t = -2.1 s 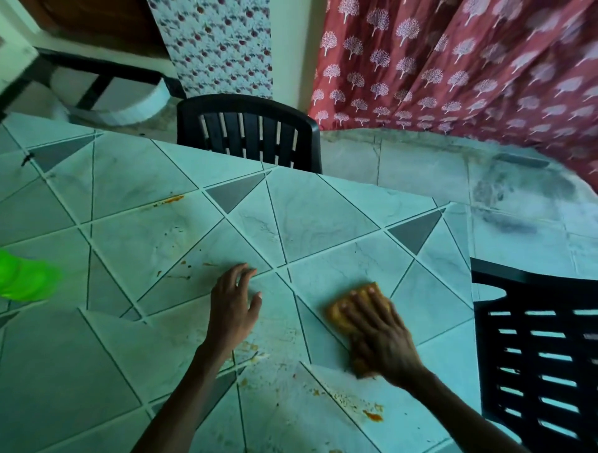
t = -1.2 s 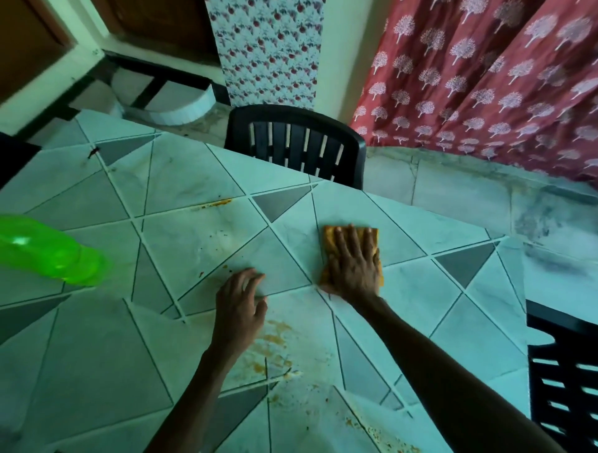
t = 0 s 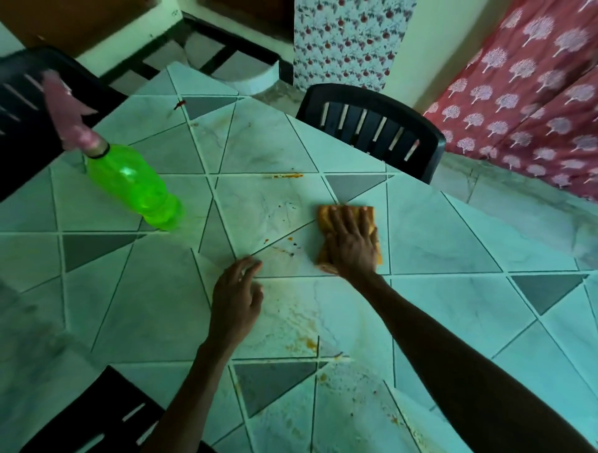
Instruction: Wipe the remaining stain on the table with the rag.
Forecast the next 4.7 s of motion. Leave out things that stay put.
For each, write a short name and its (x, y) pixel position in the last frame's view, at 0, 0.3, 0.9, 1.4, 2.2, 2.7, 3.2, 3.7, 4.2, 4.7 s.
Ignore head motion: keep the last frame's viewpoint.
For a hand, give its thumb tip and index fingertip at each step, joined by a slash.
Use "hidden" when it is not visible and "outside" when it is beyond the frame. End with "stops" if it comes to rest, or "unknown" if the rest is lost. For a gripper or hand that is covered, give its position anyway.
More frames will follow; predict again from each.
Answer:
orange rag: (348, 238) (309, 304) (342, 335) (386, 384) (447, 434) (514, 416) (484, 415) outside outside outside
left hand: (258, 289)/(260, 265) (242, 290)/(237, 264) (240, 291)/(240, 269) (321, 298)/(322, 276) (381, 323)/(387, 302) (389, 329)/(389, 306) (411, 386)/(416, 354) (461, 446)/(455, 384) (446, 436)/(450, 383) outside/(450, 391)
right hand: (328, 234)/(333, 208) (303, 323)/(284, 293) (334, 350)/(317, 319) (370, 398)/(362, 359) (415, 440)/(428, 394) (482, 403)/(513, 379) (455, 420)/(474, 382) (542, 451)/(562, 414) outside/(560, 438) outside

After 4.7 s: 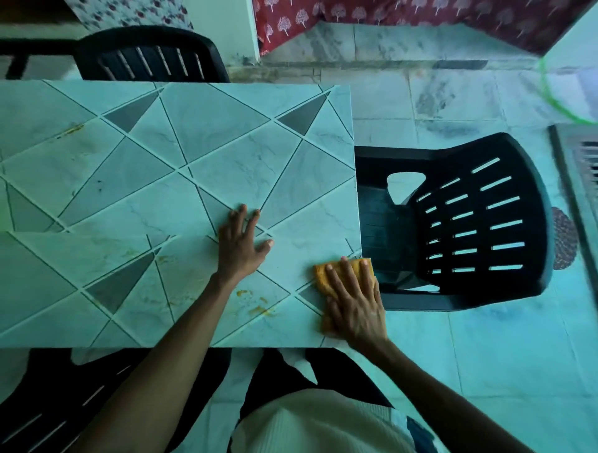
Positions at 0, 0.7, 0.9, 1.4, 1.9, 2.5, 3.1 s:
orange rag: (348, 292) (338, 274) (342, 302) (333, 250) (355, 313) (356, 319) (290, 318)
left hand: (271, 245)/(256, 217) (256, 276)/(251, 247) (272, 279)/(267, 247) (267, 275)/(268, 240) (263, 272)/(267, 239) (262, 272)/(265, 240) (201, 274)/(201, 249)
right hand: (332, 300)/(334, 268) (317, 288)/(329, 251) (329, 302)/(338, 279) (312, 251)/(325, 226) (342, 318)/(340, 290) (337, 326)/(346, 296) (277, 336)/(269, 303)

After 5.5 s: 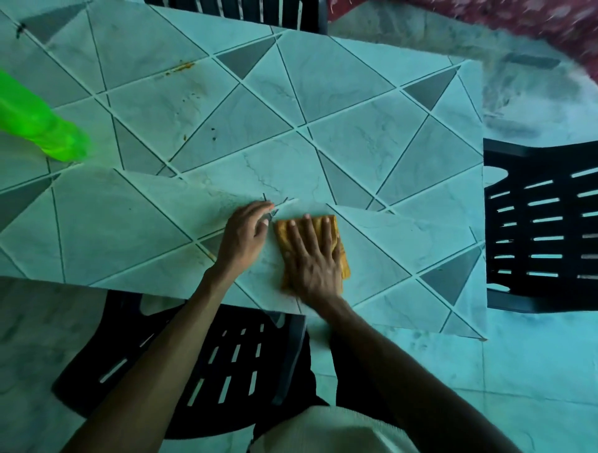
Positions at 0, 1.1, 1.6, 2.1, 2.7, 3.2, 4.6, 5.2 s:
orange rag: (311, 252) (340, 246) (286, 230) (268, 160) (240, 192) (279, 205) (374, 296) (328, 283)
left hand: (262, 221)/(270, 206) (225, 211)/(216, 185) (195, 202)/(199, 185) (183, 213)/(182, 196) (171, 219)/(177, 198) (173, 220)/(179, 199) (221, 234)/(211, 207) (257, 236)/(260, 214)
right hand: (289, 252)/(297, 222) (329, 261)/(322, 230) (278, 248)/(268, 213) (252, 171)/(250, 140) (226, 208)/(214, 180) (268, 217)/(254, 191) (353, 301)/(369, 274) (309, 291)/(311, 259)

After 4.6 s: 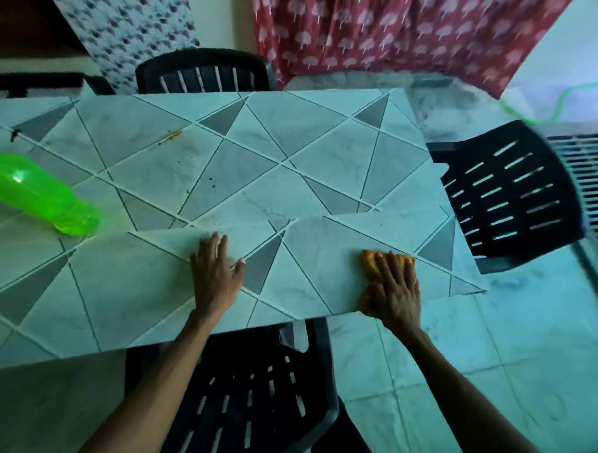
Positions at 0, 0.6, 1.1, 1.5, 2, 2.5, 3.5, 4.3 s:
orange rag: (387, 278) (346, 278) (398, 246) (367, 274) (301, 302) (269, 310) (207, 323) (218, 290)
left hand: (241, 264)/(225, 244) (273, 258)/(269, 239) (280, 254)/(272, 242) (234, 270)/(232, 253) (190, 299)/(183, 271) (191, 299)/(182, 269) (166, 293)/(176, 271) (162, 257)/(162, 203)
right hand: (371, 287)/(376, 262) (332, 291)/(326, 262) (382, 244)/(389, 223) (354, 281)/(348, 257) (290, 308)/(287, 283) (254, 318)/(252, 292) (185, 330)/(190, 303) (201, 291)/(211, 265)

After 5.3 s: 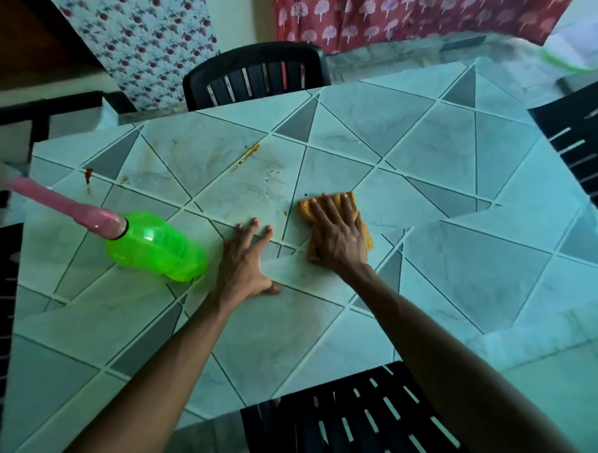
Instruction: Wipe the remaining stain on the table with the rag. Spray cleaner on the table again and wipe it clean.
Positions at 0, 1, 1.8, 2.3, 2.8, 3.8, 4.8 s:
orange rag: (335, 225) (380, 329) (330, 355) (383, 328) (407, 287) stops
green spray bottle with pink nozzle: (148, 244) (148, 244) (148, 244) (148, 244) (148, 244) (148, 244) (223, 242)
left hand: (282, 289)/(267, 224) (278, 293)/(260, 255) (305, 340)/(286, 336) (354, 301)/(341, 286) (380, 262)/(376, 252) (126, 296)/(113, 264) (136, 261)/(123, 210)
right hand: (318, 228)/(318, 202) (362, 339)/(357, 306) (344, 352)/(363, 338) (402, 322)/(402, 319) (430, 286)/(436, 280) (79, 259)/(142, 186) (213, 161)/(207, 158)

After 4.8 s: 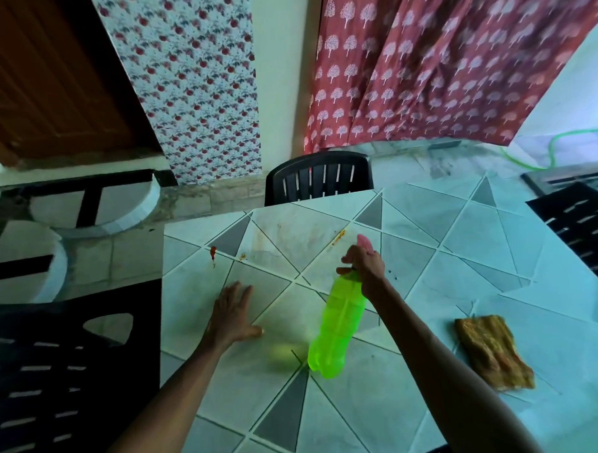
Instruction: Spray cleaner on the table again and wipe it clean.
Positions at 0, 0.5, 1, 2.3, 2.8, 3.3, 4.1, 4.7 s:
green spray bottle with pink nozzle: (341, 313) (327, 300) (302, 303) (265, 405) (334, 401) (368, 418) outside outside
left hand: (264, 330)/(248, 285) (263, 319)/(252, 281) (257, 324)/(245, 288) (216, 402)/(183, 362) (268, 387)/(243, 342) (285, 399)/(264, 349) outside outside
right hand: (352, 251)/(346, 249) (340, 242)/(335, 236) (305, 240)/(303, 234) (215, 340)/(207, 332) (327, 327)/(321, 313) (386, 348)/(381, 331) outside outside

